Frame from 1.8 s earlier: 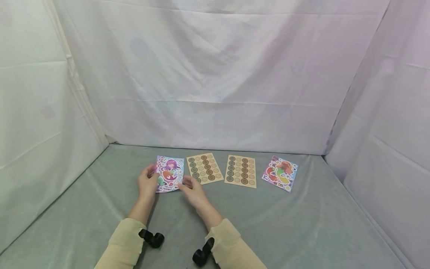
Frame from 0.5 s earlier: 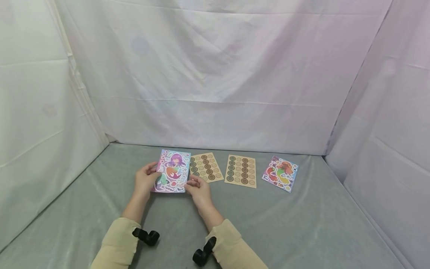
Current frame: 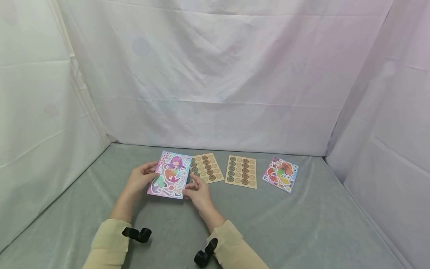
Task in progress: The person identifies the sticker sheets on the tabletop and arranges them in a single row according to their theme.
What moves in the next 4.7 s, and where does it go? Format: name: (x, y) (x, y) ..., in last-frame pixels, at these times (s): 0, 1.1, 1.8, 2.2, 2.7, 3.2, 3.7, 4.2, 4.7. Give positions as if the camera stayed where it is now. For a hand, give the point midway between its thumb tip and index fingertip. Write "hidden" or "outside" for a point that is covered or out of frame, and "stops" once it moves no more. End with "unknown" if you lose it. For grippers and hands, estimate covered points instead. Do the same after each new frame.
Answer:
purple-haired mermaid sticker sheet: (170, 175) (160, 191) (158, 200) (161, 205) (160, 210) (157, 212) (154, 213) stops
left hand: (157, 169) (144, 181) (143, 189) (146, 193) (146, 198) (144, 199) stops
right hand: (186, 184) (176, 195) (175, 202) (178, 205) (177, 209) (174, 212) (171, 214) stops

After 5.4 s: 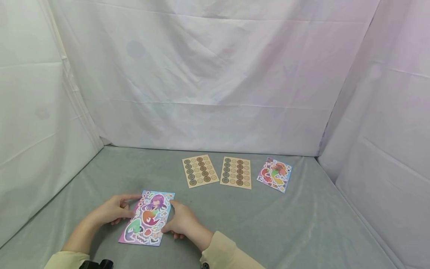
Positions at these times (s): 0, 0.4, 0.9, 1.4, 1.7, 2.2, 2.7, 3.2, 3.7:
left hand: (138, 207) (138, 208) (139, 207) (140, 201) (145, 194) (153, 182) (165, 174) (179, 168) (193, 166)
right hand: (165, 219) (166, 219) (166, 218) (170, 214) (175, 211) (184, 202) (193, 192) (205, 183) (219, 177)

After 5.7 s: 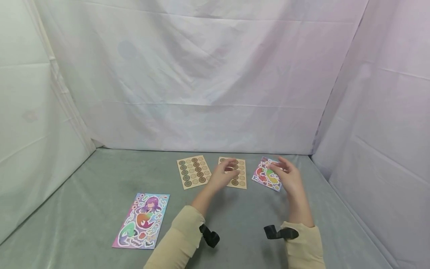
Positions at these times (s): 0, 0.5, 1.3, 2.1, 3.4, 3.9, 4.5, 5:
left hand: (239, 166) (247, 169) (258, 175) (258, 178) (259, 178) (256, 177) (252, 176) (249, 175)
right hand: (276, 161) (280, 163) (283, 172) (283, 178) (284, 179) (285, 179) (283, 182) (282, 181)

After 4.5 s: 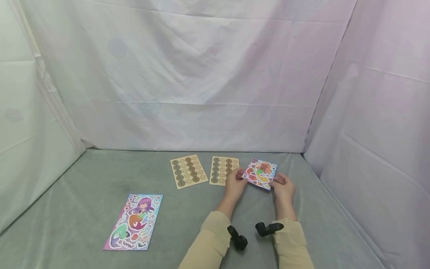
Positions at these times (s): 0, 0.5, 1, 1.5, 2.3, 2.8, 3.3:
orange-haired mermaid sticker sheet: (260, 174) (258, 172) (256, 170) (255, 167) (251, 164) (248, 162) (249, 160)
left hand: (245, 175) (242, 174) (241, 174) (240, 171) (235, 167) (232, 160) (233, 159)
right hand: (276, 180) (275, 179) (274, 178) (273, 175) (268, 169) (267, 166) (268, 163)

